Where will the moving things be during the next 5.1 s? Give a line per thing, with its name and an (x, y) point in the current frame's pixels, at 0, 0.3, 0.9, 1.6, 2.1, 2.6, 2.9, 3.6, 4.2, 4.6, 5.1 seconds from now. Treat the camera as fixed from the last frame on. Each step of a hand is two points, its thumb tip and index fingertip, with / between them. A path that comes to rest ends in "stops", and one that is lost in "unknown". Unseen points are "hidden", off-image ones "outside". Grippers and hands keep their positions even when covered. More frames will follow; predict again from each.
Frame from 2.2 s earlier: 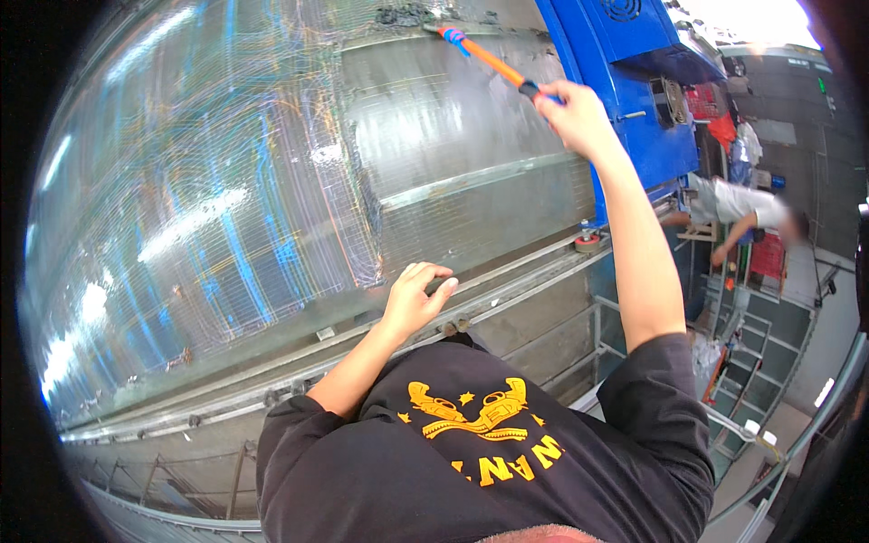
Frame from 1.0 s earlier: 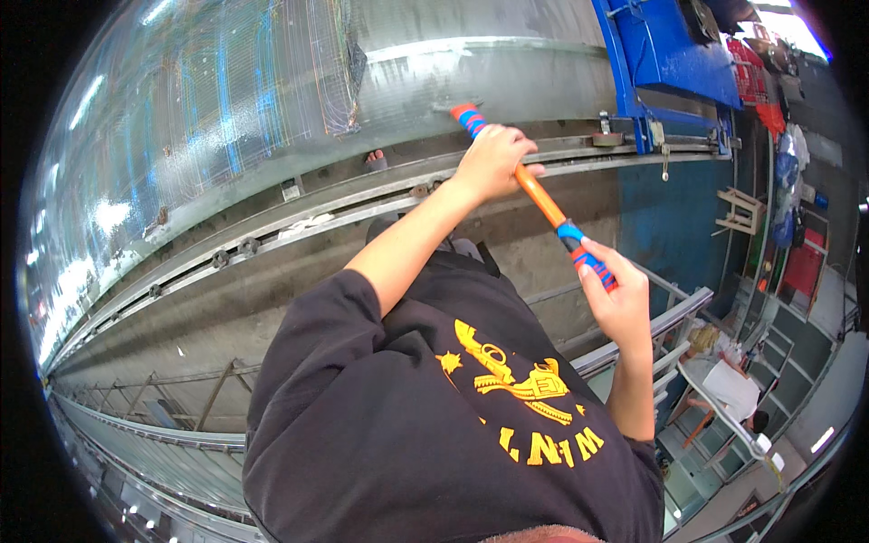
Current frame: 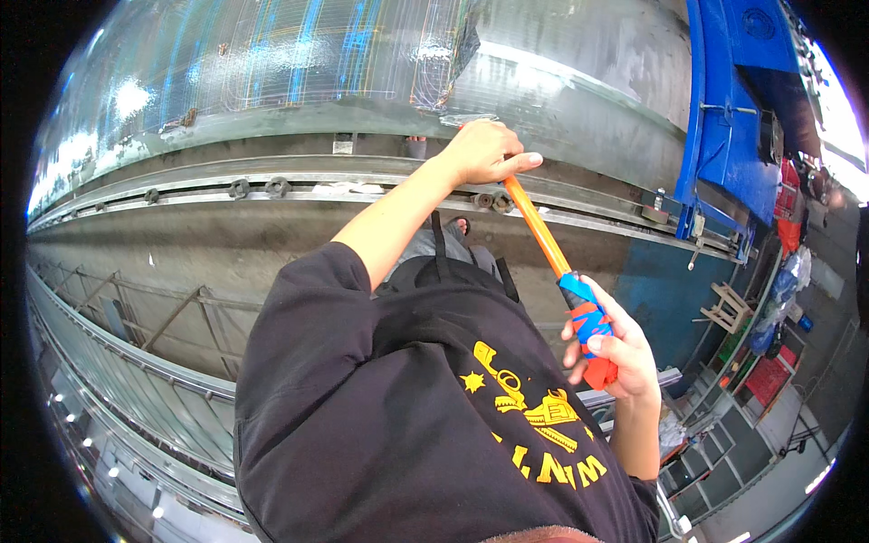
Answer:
orange long-handled scraper with red and blue wrapped grip: (539, 228) (537, 209) (553, 63) outside (662, 90) (519, 249) (492, 212) outside (589, 109) (533, 227) (567, 52)
left hand: (534, 160)/(506, 162) (514, 146)/(492, 149) (516, 36)/(503, 39) outside (640, 61)/(628, 62) (514, 180)/(494, 187) (489, 142)/(468, 152) outside (527, 82)/(527, 70) (519, 158)/(497, 166) (524, 29)/(514, 39)
right hand: (592, 344)/(583, 281) (601, 333)/(591, 266) (664, 143)/(631, 105) outside (717, 167)/(702, 134) (569, 356)/(560, 299) (534, 317)/(530, 260) outside (655, 249)/(633, 198) (585, 346)/(587, 291) (663, 105)/(649, 66)

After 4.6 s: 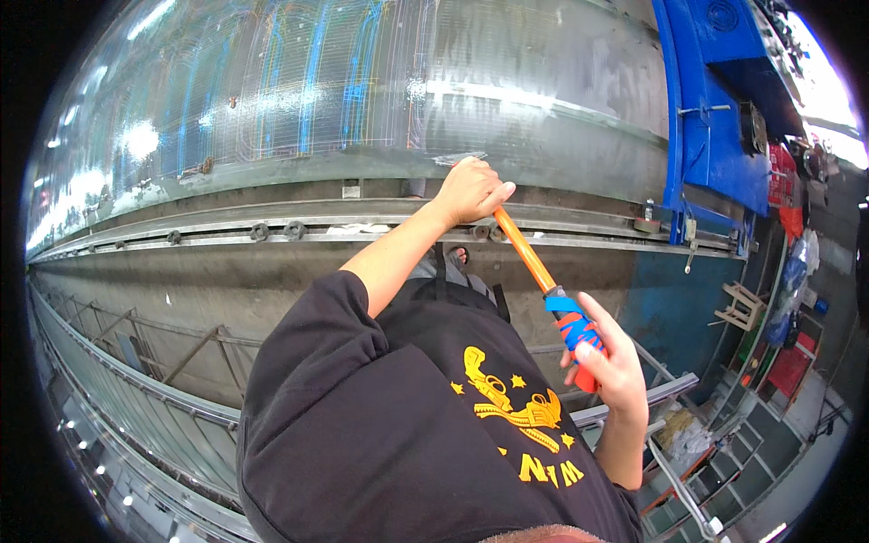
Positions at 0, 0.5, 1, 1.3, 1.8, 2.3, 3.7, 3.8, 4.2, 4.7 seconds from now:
orange long-handled scraper with red and blue wrapped grip: (525, 251) (537, 89) outside outside (546, 227) (509, 272) outside outside (545, 166) (492, 261)
left hand: (509, 189)/(491, 198) (502, 69)/(494, 79) outside outside (536, 156)/(512, 164) (498, 204)/(480, 207) outside outside (540, 97)/(517, 113) (480, 182)/(464, 201)
right hand: (577, 351)/(578, 302) (617, 128)/(604, 93) outside outside (594, 335)/(605, 282) (557, 368)/(551, 316) outside outside (610, 255)/(591, 217) (540, 366)/(542, 315)

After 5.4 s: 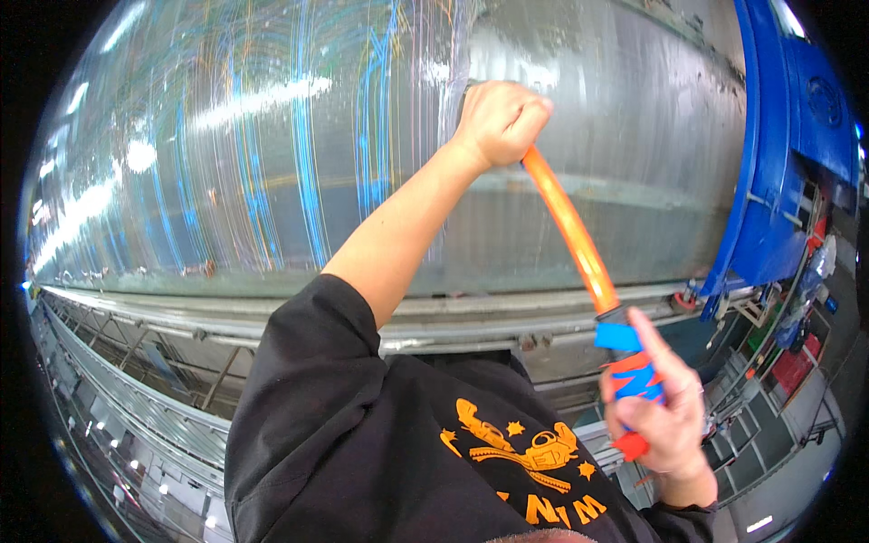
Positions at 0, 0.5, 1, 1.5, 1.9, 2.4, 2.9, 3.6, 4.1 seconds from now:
orange long-handled scraper with red and blue wrapped grip: (572, 228) (594, 32) (560, 379) (532, 390) (558, 263) outside (603, 287) outside (621, 261)
left hand: (541, 107)/(521, 128) outside (566, 283)/(537, 286) (513, 299)/(499, 307) (525, 151)/(510, 171) outside (608, 208)/(584, 208) outside (619, 181)/(582, 189)
right hand: (622, 408)/(630, 314) (740, 139)/(689, 97) (585, 480)/(595, 428) (562, 483)/(567, 438) (619, 431)/(625, 347) (746, 71)/(678, 37) (654, 409)/(651, 346) (729, 70)/(680, 50) (684, 400)/(667, 327)

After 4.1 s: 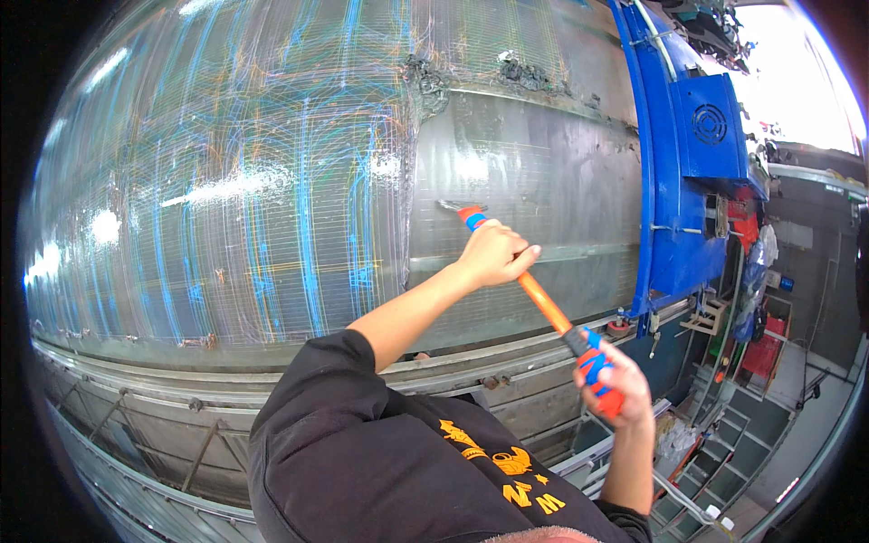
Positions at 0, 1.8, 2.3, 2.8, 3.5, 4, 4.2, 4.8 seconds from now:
orange long-handled scraper with red and blue wrapped grip: (542, 299) (505, 422) (495, 414) (494, 319) (494, 153) (512, 368) (501, 404) (482, 384)
left hand: (534, 248)/(510, 258) (488, 368)/(480, 363) (467, 356)/(457, 357) (457, 258)/(449, 262) (474, 101)/(456, 112) (493, 301)/(472, 306) (481, 349)/(460, 351) (444, 319)/(441, 335)
right hand: (607, 370)/(585, 333) (557, 486)/(550, 449) (543, 483)/(535, 442) (561, 416)/(549, 360) (560, 218)/(541, 200) (563, 448)/(561, 413) (555, 471)/(550, 439) (543, 469)/(537, 430)

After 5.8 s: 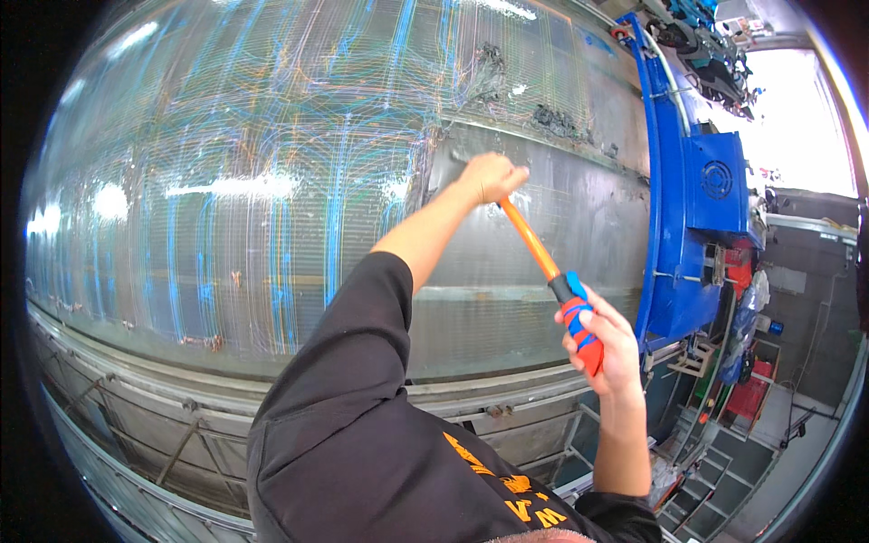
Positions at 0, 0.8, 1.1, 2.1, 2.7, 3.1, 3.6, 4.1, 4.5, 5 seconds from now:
orange long-handled scraper with red and blue wrapped grip: (531, 240) (481, 448) (484, 431) (513, 222) (484, 448) (472, 436) (488, 226) (510, 275) (509, 152) (518, 175)
left hand: (526, 173)/(502, 189) (460, 376)/(448, 392) (453, 361)/(443, 375) (501, 159)/(482, 178) (467, 376)/(450, 387) (443, 367)/(433, 378) (467, 151)/(451, 171) (494, 210)/(473, 226) (500, 99)/(484, 120) (500, 123)/(483, 141)
right hand: (586, 315)/(574, 282) (522, 516)/(518, 479) (535, 505)/(525, 462) (576, 301)/(558, 269) (526, 516)/(521, 481) (523, 505)/(514, 466) (550, 306)/(539, 268) (583, 356)/(567, 319) (575, 201)/(553, 189) (593, 218)/(568, 209)

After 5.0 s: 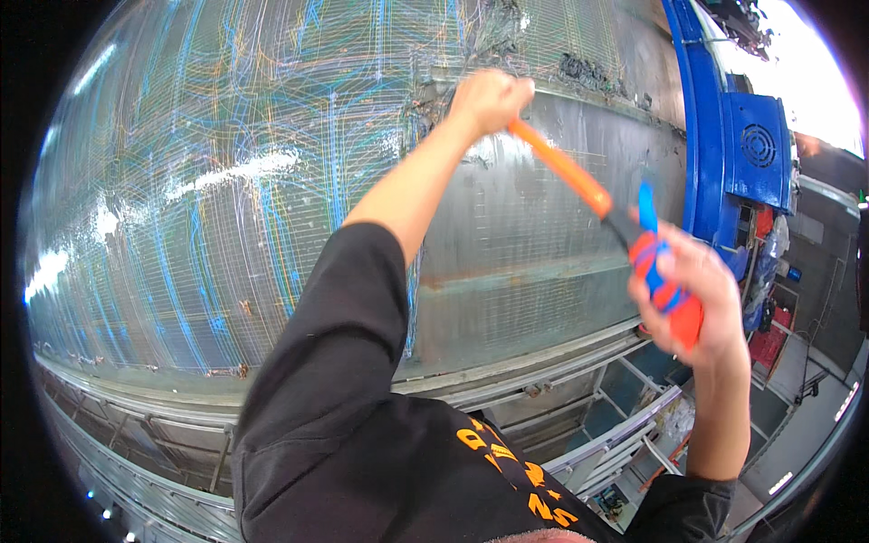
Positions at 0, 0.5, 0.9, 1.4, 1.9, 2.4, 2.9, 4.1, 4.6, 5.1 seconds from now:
orange long-handled scraper with red and blue wrapped grip: (565, 166) (547, 162) (572, 151) (557, 384) (502, 448) (499, 441) (516, 305) (495, 448) (493, 427) (527, 190)
left hand: (532, 88)/(509, 108) (509, 93)/(487, 115) (552, 76)/(526, 97) (558, 302)/(533, 309) (478, 384)/(469, 390) (469, 380)/(458, 378) (470, 224)/(457, 228) (474, 387)/(457, 387) (458, 358)/(450, 357) (468, 116)/(459, 124)
right hand: (671, 263)/(632, 226) (645, 239)/(609, 205) (667, 236)/(633, 216) (604, 480)/(596, 428) (544, 508)/(539, 473) (540, 512)/(537, 469) (587, 423)/(576, 353) (531, 506)/(534, 485) (542, 509)/(538, 467) (622, 324)/(601, 242)

